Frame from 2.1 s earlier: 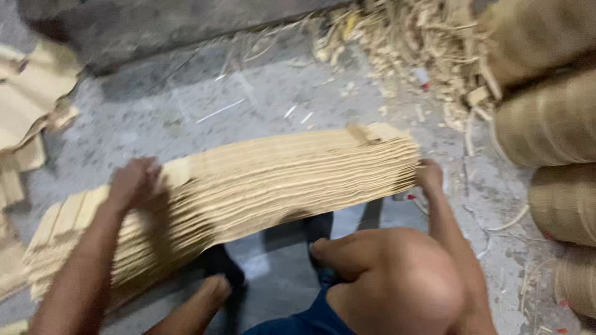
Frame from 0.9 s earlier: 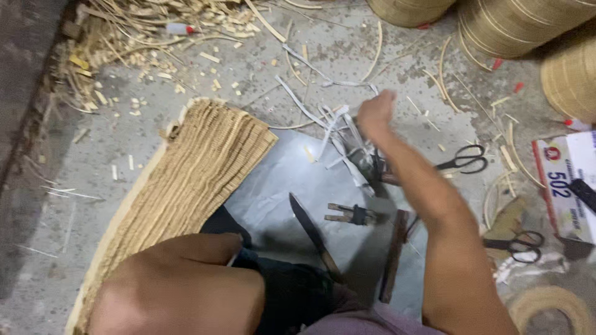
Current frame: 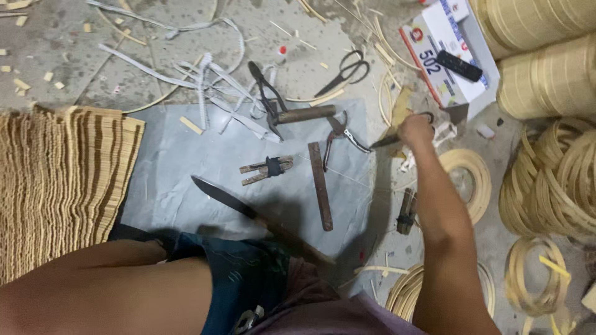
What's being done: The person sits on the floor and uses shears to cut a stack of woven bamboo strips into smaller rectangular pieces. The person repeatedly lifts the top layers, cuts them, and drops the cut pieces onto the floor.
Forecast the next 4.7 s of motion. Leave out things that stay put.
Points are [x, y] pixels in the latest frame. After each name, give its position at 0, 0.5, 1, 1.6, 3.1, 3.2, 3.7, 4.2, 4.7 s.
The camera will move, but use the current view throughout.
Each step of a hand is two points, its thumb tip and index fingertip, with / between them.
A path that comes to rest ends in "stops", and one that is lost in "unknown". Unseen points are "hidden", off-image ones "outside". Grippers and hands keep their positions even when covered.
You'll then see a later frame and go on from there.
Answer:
large black shears: [399, 138] [396, 135] [273, 136] outside outside outside outside outside outside
left hand: [81, 215]/[77, 224] [9, 288]/[14, 298] outside outside outside outside outside outside outside
right hand: [406, 123]/[412, 125] [385, 135]/[397, 122] [318, 131]/[330, 122] [85, 140]/[103, 125] outside outside outside outside [47, 201]/[56, 184]

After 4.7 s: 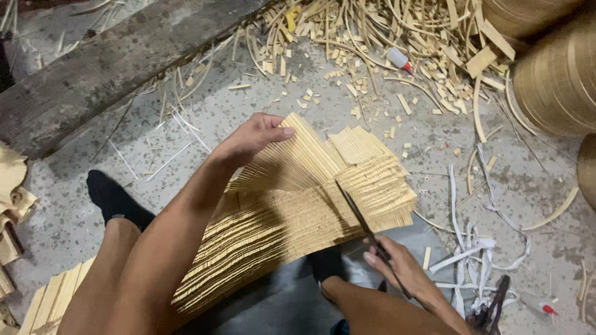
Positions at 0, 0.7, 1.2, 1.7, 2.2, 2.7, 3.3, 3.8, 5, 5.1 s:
large black shears: [367, 231] [350, 217] [349, 221] [350, 218] [347, 212] [341, 193] [373, 186] [394, 184] [381, 147] [386, 152]
long woven bamboo strip: [289, 160] [304, 174] [302, 179] [300, 178] [303, 182] [318, 191] [249, 115] stops
rectangular bamboo offcut: hidden hidden hidden hidden hidden hidden [336, 152] [399, 44] stops
left hand: [293, 133]/[300, 136] [309, 152]/[308, 157] [315, 160]/[320, 158] [312, 157]/[314, 159] [314, 163]/[312, 165] [321, 169]/[323, 168] [311, 142]/[298, 157] [350, 162]/[337, 141] [313, 145]/[318, 145] [310, 138]/[314, 138]
right hand: [368, 254]/[369, 241] [347, 237]/[339, 229] [345, 238]/[352, 245] [348, 235]/[354, 240] [342, 225]/[350, 228] [341, 216]/[344, 214] [378, 197]/[401, 198] [387, 196]/[398, 204] [345, 170]/[352, 170] [358, 177]/[358, 179]

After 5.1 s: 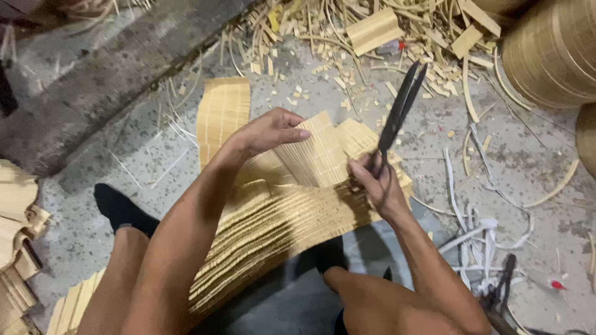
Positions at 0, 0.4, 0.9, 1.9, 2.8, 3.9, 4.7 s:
large black shears: [385, 144] [361, 226] [348, 205] [339, 185] [379, 190] [358, 215] [343, 196]
long woven bamboo strip: [307, 156] [303, 157] [307, 161] [317, 178] [278, 112] stops
long woven bamboo strip: hidden hidden hidden hidden hidden [301, 130] [289, 162]
left hand: [308, 137]/[313, 137] [306, 133]/[309, 137] [311, 141]/[311, 143] [322, 153]/[317, 158] [337, 168]/[330, 150] [307, 106]/[308, 103] [300, 138]/[305, 141]
right hand: [357, 172]/[359, 173] [354, 239]/[359, 238] [341, 220]/[350, 226] [337, 207]/[344, 207] [374, 207]/[374, 215] [354, 229]/[353, 224] [340, 219]/[339, 216]

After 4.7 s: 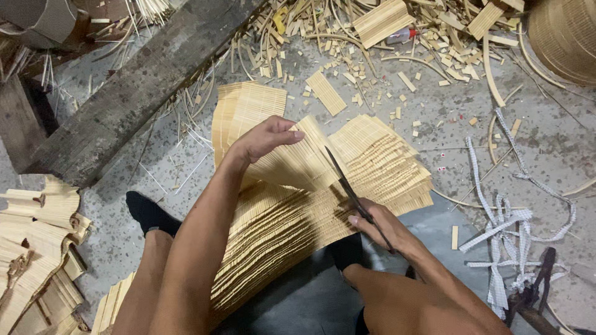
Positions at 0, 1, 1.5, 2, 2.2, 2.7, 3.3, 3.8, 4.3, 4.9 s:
large black shears: [352, 194] [355, 198] [356, 192] [351, 188] [351, 191] [384, 174] [428, 168] [406, 172] [366, 210] [340, 192]
long woven bamboo strip: [291, 163] [297, 178] [306, 193] [319, 203] [322, 202] [262, 137] [263, 101] stops
long woven bamboo strip: hidden hidden hidden hidden hidden hidden hidden [340, 143] [302, 141] [283, 151]
left hand: [301, 137]/[308, 139] [305, 144]/[308, 145] [313, 149]/[318, 149] [317, 156]/[321, 156] [316, 158]/[321, 159] [268, 93]/[265, 84] [363, 136]/[355, 126] [321, 114]/[320, 114] [297, 123]/[301, 120] [300, 131]/[303, 127]
right hand: [349, 217]/[350, 214] [356, 215]/[364, 219] [350, 213]/[348, 204] [352, 207]/[358, 209] [348, 208]/[355, 208] [388, 188]/[393, 200] [408, 185]/[412, 169] [392, 192]/[397, 194] [364, 227]/[369, 226] [337, 210]/[335, 208]

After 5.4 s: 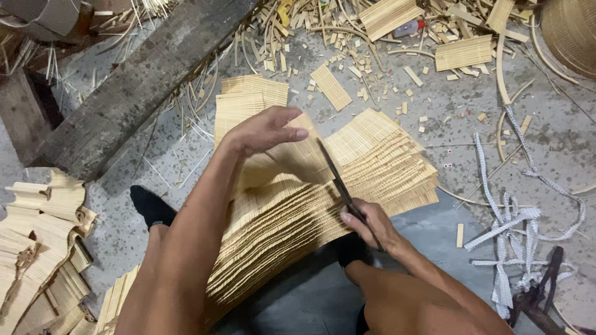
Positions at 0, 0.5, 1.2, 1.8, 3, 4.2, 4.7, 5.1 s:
large black shears: [346, 195] [346, 189] [353, 170] [433, 159] [373, 206] [361, 193] [380, 163] [418, 164]
long woven bamboo strip: [291, 156] [304, 175] [306, 174] [260, 113] stops
long woven bamboo strip: hidden hidden hidden hidden [299, 144] [307, 170] [295, 137] [264, 123]
rectangular bamboo offcut: hidden hidden hidden [352, 71] [368, 67] stops
rectangular bamboo offcut: hidden hidden hidden hidden hidden hidden [362, 143] [393, 114]
left hand: [305, 136]/[302, 122] [306, 148]/[298, 154] [310, 136]/[312, 130] [358, 122]/[351, 105] [299, 121]/[306, 121] [315, 148]/[321, 147] [299, 110]/[297, 104] [366, 127]/[359, 130]
right hand: [342, 216]/[346, 218] [343, 208]/[350, 208] [354, 185]/[349, 186] [411, 187]/[408, 166] [370, 227]/[370, 222] [359, 212]/[364, 213] [372, 176]/[374, 180] [405, 181]/[398, 182]

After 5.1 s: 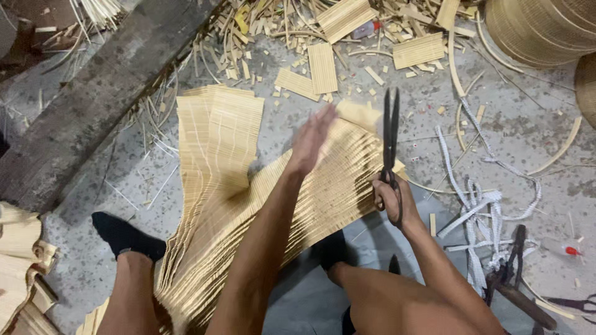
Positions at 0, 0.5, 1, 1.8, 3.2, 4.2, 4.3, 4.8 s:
large black shears: [388, 163] [374, 179] [371, 210] [334, 125] [368, 209] [345, 205] stops
long woven bamboo strip: hidden hidden [304, 140] [301, 154] [284, 147] [284, 166] stops
rectangular bamboo offcut: [359, 116] [401, 91] stops
left hand: [335, 130]/[329, 133] [328, 149]/[323, 133] [316, 125]/[320, 129] [321, 132]/[323, 126] [298, 110]/[297, 117] [302, 138]/[301, 141] stops
right hand: [377, 181]/[371, 182] [369, 203]/[369, 208] [367, 228]/[368, 234] [320, 151]/[330, 148] [363, 229]/[365, 223] [347, 229]/[342, 218] [346, 229]/[339, 217] [343, 226]/[349, 224]

